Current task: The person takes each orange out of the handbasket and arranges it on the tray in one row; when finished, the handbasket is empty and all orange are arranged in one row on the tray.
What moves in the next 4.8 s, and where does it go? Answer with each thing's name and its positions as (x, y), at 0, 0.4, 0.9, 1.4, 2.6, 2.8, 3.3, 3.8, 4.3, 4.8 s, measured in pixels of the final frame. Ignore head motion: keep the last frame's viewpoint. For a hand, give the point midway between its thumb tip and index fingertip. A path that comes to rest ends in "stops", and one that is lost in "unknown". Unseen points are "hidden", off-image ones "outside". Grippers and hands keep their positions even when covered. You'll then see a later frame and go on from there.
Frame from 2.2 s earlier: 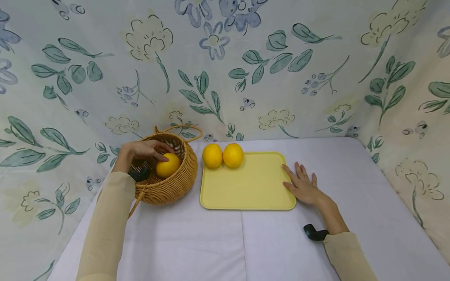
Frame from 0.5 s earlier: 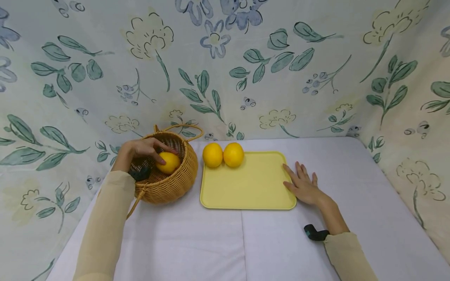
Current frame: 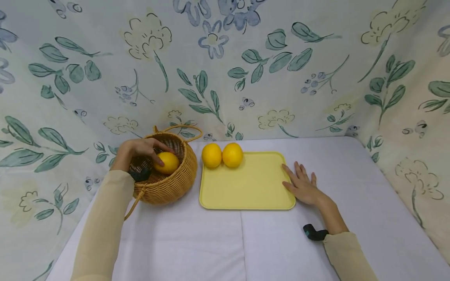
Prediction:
orange: (167, 163) (167, 163) (167, 163) (163, 157) (218, 130) (238, 137) (261, 152) (259, 156) stops
left hand: (173, 158) (174, 158) (173, 159) (170, 151) (223, 125) (245, 133) (269, 147) (268, 154) (263, 155) (264, 155)

